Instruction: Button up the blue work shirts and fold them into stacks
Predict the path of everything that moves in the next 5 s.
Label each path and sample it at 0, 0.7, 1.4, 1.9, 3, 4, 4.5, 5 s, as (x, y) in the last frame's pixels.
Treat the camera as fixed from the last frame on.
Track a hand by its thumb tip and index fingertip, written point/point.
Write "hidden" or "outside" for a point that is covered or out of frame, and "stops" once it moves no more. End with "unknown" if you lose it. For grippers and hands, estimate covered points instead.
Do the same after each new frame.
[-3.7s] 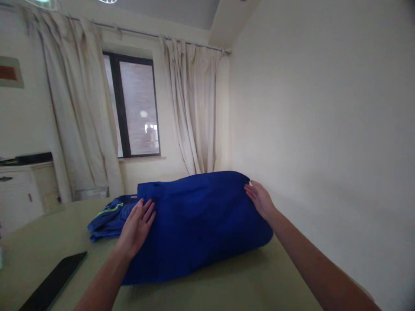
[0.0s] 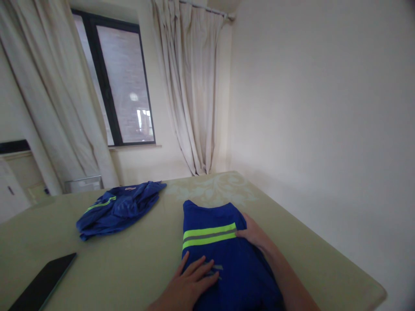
blue work shirt with reflective stripe: (224, 255) (218, 228) (233, 185) stops
blue work shirt with reflective stripe: (120, 209) (120, 209) (126, 208) (171, 238) (182, 288) (203, 284) (189, 285) (203, 271)
left hand: outside/(221, 274) (149, 234)/(146, 223) (142, 220)/(139, 221) (194, 279)/(203, 268) (114, 217)/(119, 211) (114, 290)/(127, 301) (137, 236)/(134, 232) (191, 227)/(193, 222)
right hand: (236, 230)/(235, 209) (205, 259)/(201, 234) (229, 208)/(228, 202) (222, 204)/(225, 196) (230, 185)/(227, 184) (264, 219)/(256, 210) (227, 241)/(221, 228) (233, 236)/(221, 223)

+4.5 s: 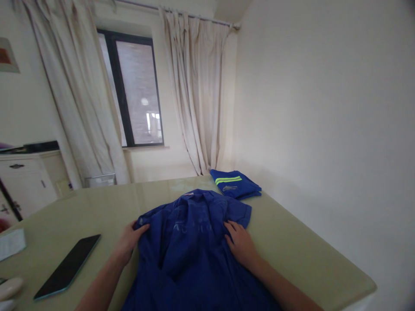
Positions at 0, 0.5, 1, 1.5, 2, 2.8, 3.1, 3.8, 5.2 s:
blue work shirt with reflective stripe: (193, 252) (204, 248) (200, 240) (196, 240) (195, 239) (193, 244) (191, 240) (190, 236) (187, 236)
left hand: (149, 223)/(147, 220) (196, 218)/(198, 214) (166, 214)/(165, 204) (157, 214)/(159, 214) (153, 215)/(158, 217) (145, 228)/(152, 226) (149, 213)/(155, 204) (207, 263)/(202, 239) (180, 266)/(176, 244)
right hand: (228, 234)/(223, 222) (234, 230)/(223, 218) (229, 229)/(223, 222) (228, 227)/(223, 223) (229, 228)/(223, 223) (227, 228)/(223, 223) (226, 227)/(221, 222) (215, 217)/(208, 206) (255, 215)/(256, 218)

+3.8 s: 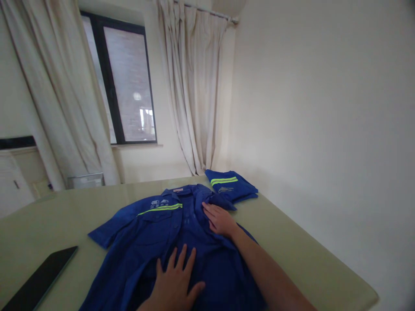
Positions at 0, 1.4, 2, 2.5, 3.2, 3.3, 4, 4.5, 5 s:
blue work shirt with reflective stripe: (182, 246) (179, 245) (180, 228) (176, 229) (178, 231) (177, 229) stops
left hand: (201, 277)/(195, 248) (169, 281)/(166, 254) (176, 235)/(177, 237) (177, 246)/(181, 251) (167, 238)/(168, 240) (164, 234)/(165, 237) (154, 222)/(156, 224) (185, 251)/(193, 245) (181, 242)/(185, 238)
right hand: (210, 223)/(203, 211) (253, 222)/(254, 224) (188, 228)/(194, 231) (195, 223)/(195, 221) (209, 213)/(205, 210) (212, 212)/(209, 210) (200, 217)/(201, 214) (188, 235)/(187, 228) (189, 240)/(184, 237)

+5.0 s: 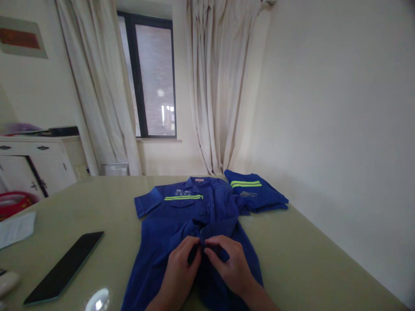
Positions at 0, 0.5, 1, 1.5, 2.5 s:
left hand: (199, 248)/(205, 245) (199, 247)/(203, 242) (204, 242)/(201, 241) (200, 241)/(197, 240) (202, 246)/(201, 240)
right hand: (210, 249)/(204, 245) (208, 248)/(204, 248) (207, 248)/(203, 250) (207, 251)/(202, 251) (196, 261)/(206, 253)

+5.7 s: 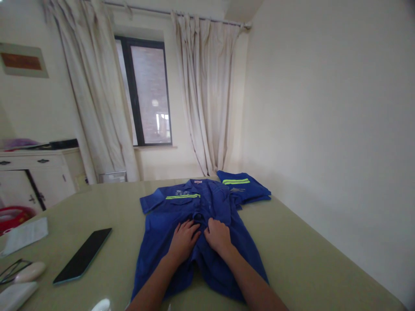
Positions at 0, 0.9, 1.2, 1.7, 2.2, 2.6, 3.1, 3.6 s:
left hand: (199, 233)/(201, 227) (196, 237)/(202, 231) (198, 232)/(200, 231) (197, 237)/(201, 238) stops
right hand: (207, 228)/(206, 229) (207, 224)/(209, 216) (205, 229)/(206, 219) (203, 233)/(201, 223) (203, 233)/(199, 227) (202, 235)/(199, 223) (203, 235)/(201, 220) (202, 229)/(199, 226)

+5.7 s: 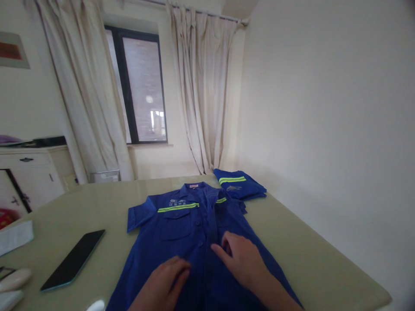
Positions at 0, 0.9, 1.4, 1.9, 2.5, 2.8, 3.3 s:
blue work shirt with reflective stripe: (198, 244) (198, 228) stops
right hand: (216, 247)/(225, 251) (208, 228)/(209, 230) (201, 230)/(200, 235) (201, 231)/(199, 232) (202, 234)/(199, 235) stops

